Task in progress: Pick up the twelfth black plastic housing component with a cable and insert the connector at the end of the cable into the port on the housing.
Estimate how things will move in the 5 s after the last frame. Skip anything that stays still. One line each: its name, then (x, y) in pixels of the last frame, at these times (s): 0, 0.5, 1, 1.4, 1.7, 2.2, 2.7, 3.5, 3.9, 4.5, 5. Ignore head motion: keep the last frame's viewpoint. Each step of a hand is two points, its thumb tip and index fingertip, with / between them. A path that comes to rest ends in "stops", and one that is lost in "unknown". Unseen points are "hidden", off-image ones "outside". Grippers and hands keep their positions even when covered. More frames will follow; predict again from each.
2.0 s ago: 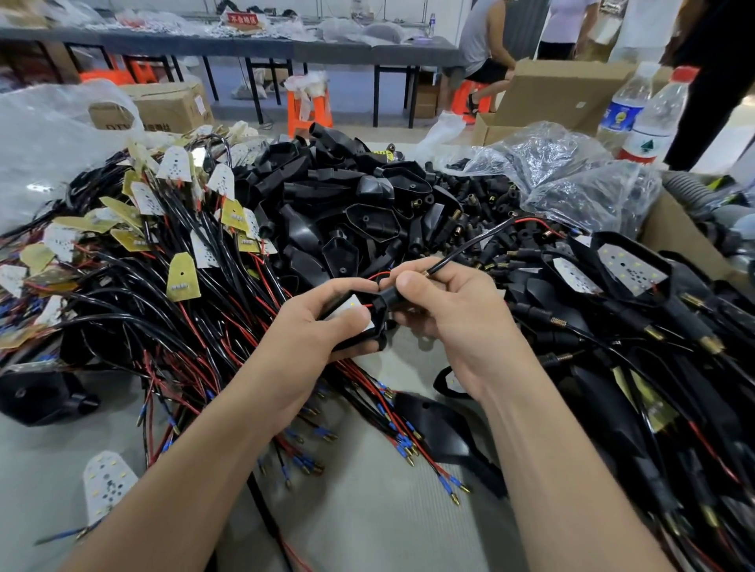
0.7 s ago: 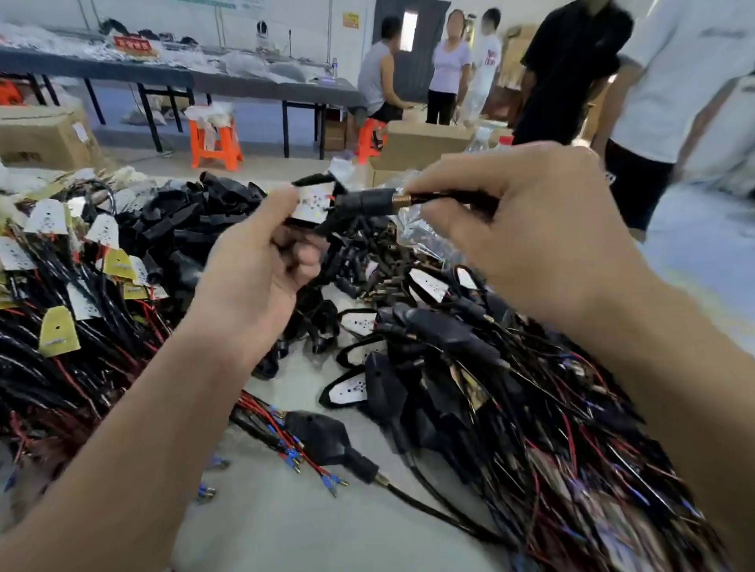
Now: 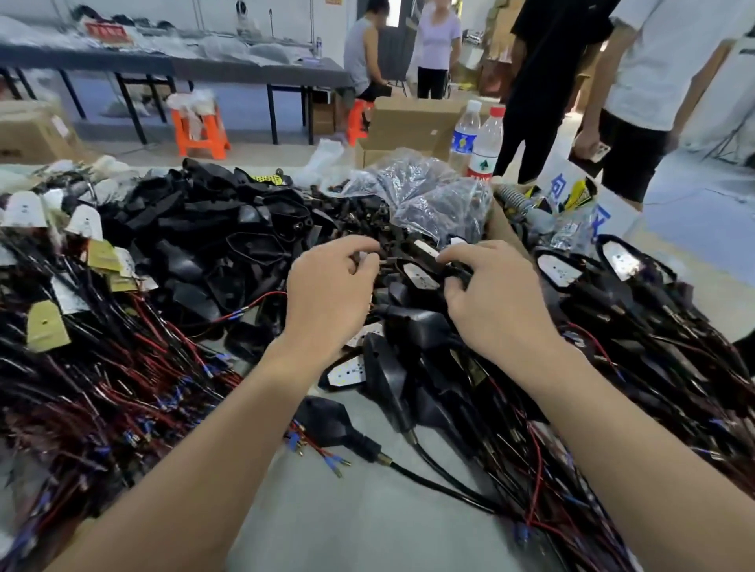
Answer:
black plastic housing shell: hidden hidden (188, 293) (181, 289) (170, 299) (43, 267) (110, 282) (171, 301) (240, 337) (213, 335) (224, 345)
white LED board with black cable: hidden hidden hidden hidden hidden (124, 267) (171, 183) (184, 199) (289, 198) (281, 216) (326, 217)
left hand: (371, 253)/(383, 247) (220, 305)/(210, 271) (172, 301)/(171, 279) (142, 249)/(174, 247) (148, 273)/(193, 270) (41, 274)/(58, 240) (108, 283)/(125, 250) (175, 295)/(195, 270) (232, 321)/(272, 304) (223, 316)/(250, 301) (238, 328)/(269, 317)
right hand: (452, 282)/(438, 262) (274, 294)/(262, 280) (201, 291)/(221, 289) (238, 279)/(215, 280) (217, 281)/(184, 292) (126, 312)/(156, 296) (187, 232)/(178, 229) (215, 225)/(204, 232) (288, 231)/(274, 234) (243, 278)/(266, 312) (287, 260)/(282, 278)

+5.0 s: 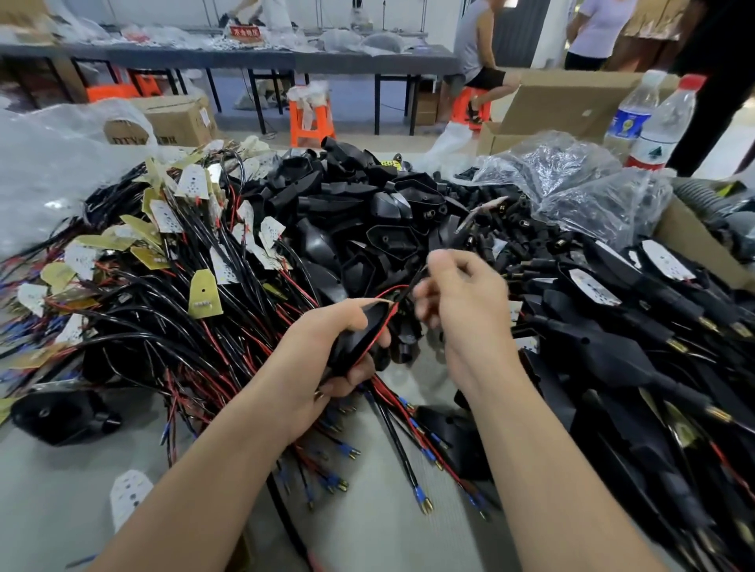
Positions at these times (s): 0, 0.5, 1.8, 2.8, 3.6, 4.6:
black plastic housing shell: (356, 339) (346, 324) (366, 344) (371, 341) (375, 339) (373, 297)
white LED board with black cable: (490, 205) (508, 130) (510, 113) (573, 218) (590, 315) (634, 403)
left hand: (374, 323)/(402, 313) (346, 302)/(370, 285) (375, 317)/(390, 297) (367, 303)/(395, 294) (365, 298)/(399, 306) (314, 301)/(314, 276)
right hand: (433, 253)/(426, 272) (434, 266)/(427, 272) (427, 257)/(421, 261) (408, 265)/(411, 269) (387, 306)/(380, 295) (389, 306)/(385, 276)

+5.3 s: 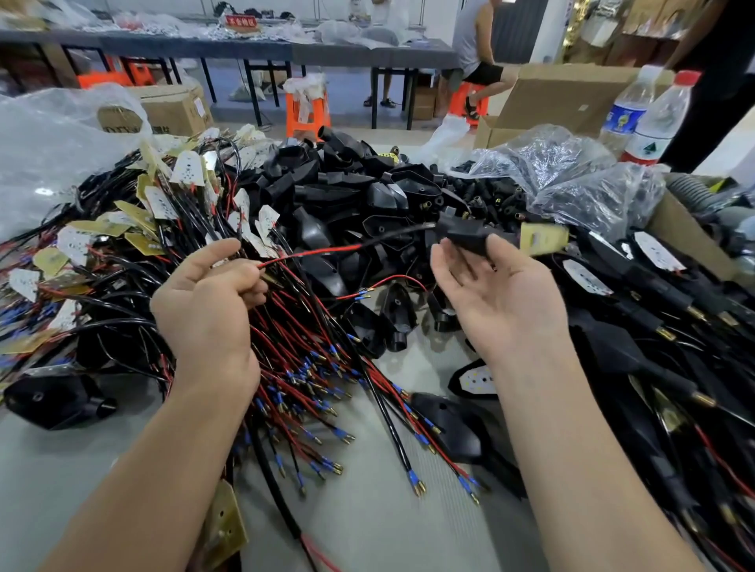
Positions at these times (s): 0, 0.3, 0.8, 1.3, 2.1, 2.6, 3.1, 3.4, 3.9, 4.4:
black plastic housing shell: (474, 235) (469, 250) (423, 272) (420, 284) (372, 317) (326, 285) (342, 299) (351, 296) (405, 445) (412, 490)
white LED board with black cable: (543, 238) (530, 208) (395, 233) (382, 268) (375, 317) (327, 283) (343, 293) (352, 295) (407, 445) (421, 504)
left hand: (250, 272)/(240, 245) (283, 295)/(307, 288) (444, 377)/(443, 407) (392, 315)/(404, 338) (361, 296)/(361, 267) (325, 280)/(306, 259) (355, 305)/(354, 270) (368, 299)/(365, 280) (373, 317)/(382, 328) (288, 254)/(324, 267)
right hand: (470, 241)/(459, 232) (487, 237)/(464, 234) (422, 255)/(398, 264) (426, 260)/(398, 278) (375, 284)/(352, 306) (379, 296)/(375, 303) (370, 249)/(376, 250) (390, 210)/(365, 218) (393, 321)/(353, 307) (347, 393)/(311, 403)

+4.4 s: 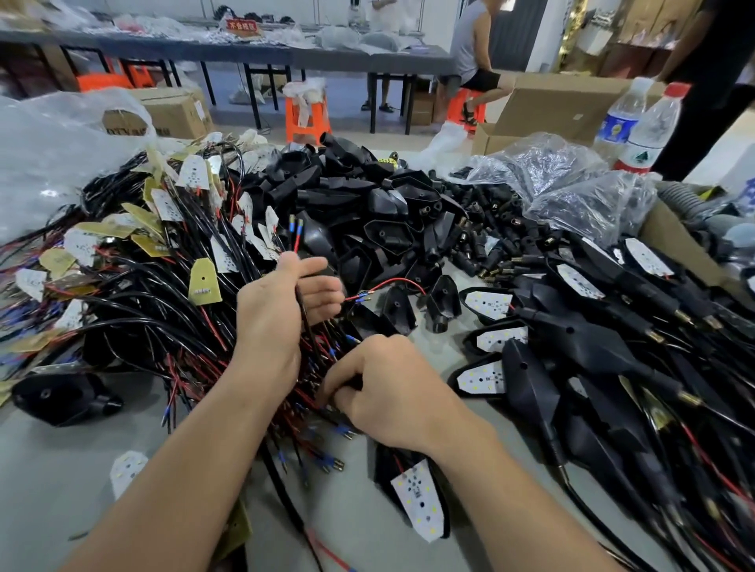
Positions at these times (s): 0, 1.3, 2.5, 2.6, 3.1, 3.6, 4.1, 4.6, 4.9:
black plastic housing shell: (410, 486) (429, 469) (436, 477) (439, 478) (441, 484) (439, 497) (446, 509) (456, 541) (453, 540)
white LED board with black cable: (419, 499) (439, 490) (447, 495) (451, 497) (453, 501) (461, 518) (457, 531) (472, 563) (467, 564)
black rubber stem connector with brass thread: hidden (397, 276) (421, 263) (413, 266) (419, 283) (385, 297) (392, 288) (390, 302) (410, 292)
left hand: (292, 256)/(326, 270) (323, 272)/(326, 257) (354, 290)/(363, 281) (358, 291)/(364, 285) (353, 295)/(362, 290) (375, 309)/(373, 273) (367, 311)/(369, 309) (355, 285)/(364, 273) (349, 296)/(357, 281)
right hand: (348, 392)/(313, 401) (404, 288)/(393, 280) (449, 256)/(427, 252) (429, 261)/(422, 257) (427, 290)/(426, 269) (395, 299)/(394, 278) (400, 290)/(407, 271) (407, 278)/(376, 276) (426, 276)/(404, 273)

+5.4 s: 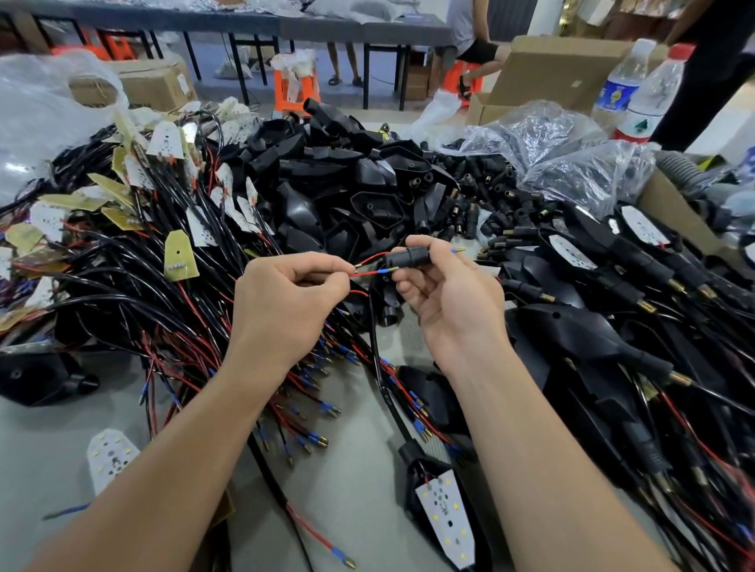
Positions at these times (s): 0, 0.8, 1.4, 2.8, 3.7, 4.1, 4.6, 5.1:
black plastic housing shell: (440, 501) (440, 498) (439, 509) (443, 528) (419, 520) (349, 445) (344, 395) (349, 344)
white LED board with black cable: (446, 517) (444, 515) (450, 523) (447, 541) (403, 537) (332, 433) (328, 378) (337, 323)
black rubber stem connector with brass thread: (407, 257) (405, 258) (392, 263) (379, 278) (412, 308) (404, 294) (387, 267) (442, 240)
left hand: (345, 273)/(357, 262) (334, 267)/(354, 263) (352, 266)/(355, 259) (380, 300)/(368, 260) (398, 312)/(414, 348) (387, 298)/(404, 325) (363, 267)/(387, 292) (364, 323)/(370, 297)
right hand: (431, 248)/(406, 246) (429, 247)/(406, 243) (418, 249)/(394, 246) (393, 255)/(373, 274) (463, 219)/(430, 243) (534, 214)/(495, 217) (400, 250)/(388, 250) (446, 216)/(446, 235)

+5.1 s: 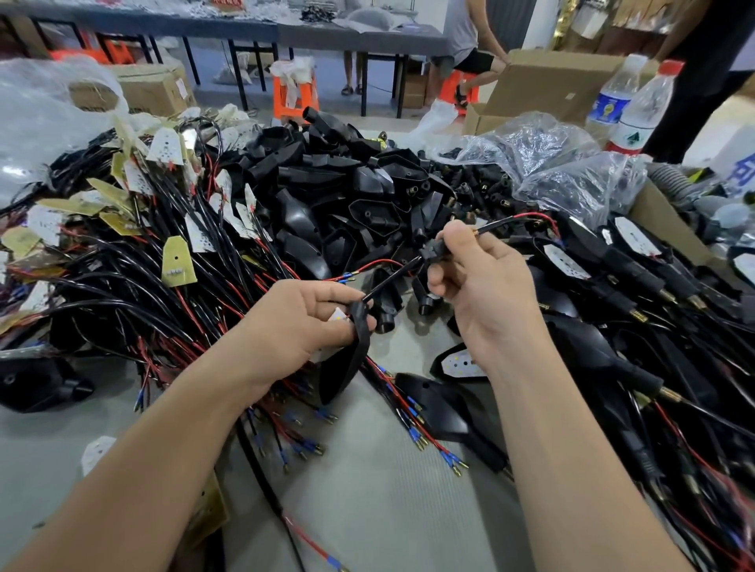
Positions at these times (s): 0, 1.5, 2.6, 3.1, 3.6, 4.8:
black plastic housing shell: (346, 351) (339, 329) (332, 284) (327, 282) (325, 288) (341, 279)
white LED board with black cable: (334, 330) (335, 320) (330, 289) (327, 286) (326, 290) (337, 283)
black rubber stem connector with brass thread: (439, 249) (394, 285) (403, 265) (398, 266) (395, 267) (396, 256)
left hand: (361, 330)/(367, 304) (348, 303)/(345, 296) (326, 260)/(343, 258) (325, 252)/(335, 260) (319, 252)/(333, 282) (330, 274)/(355, 260)
right hand: (444, 225)/(443, 244) (372, 304)/(374, 289) (390, 271)/(400, 260) (386, 276)/(396, 257) (380, 279)/(389, 262) (393, 264)/(389, 248)

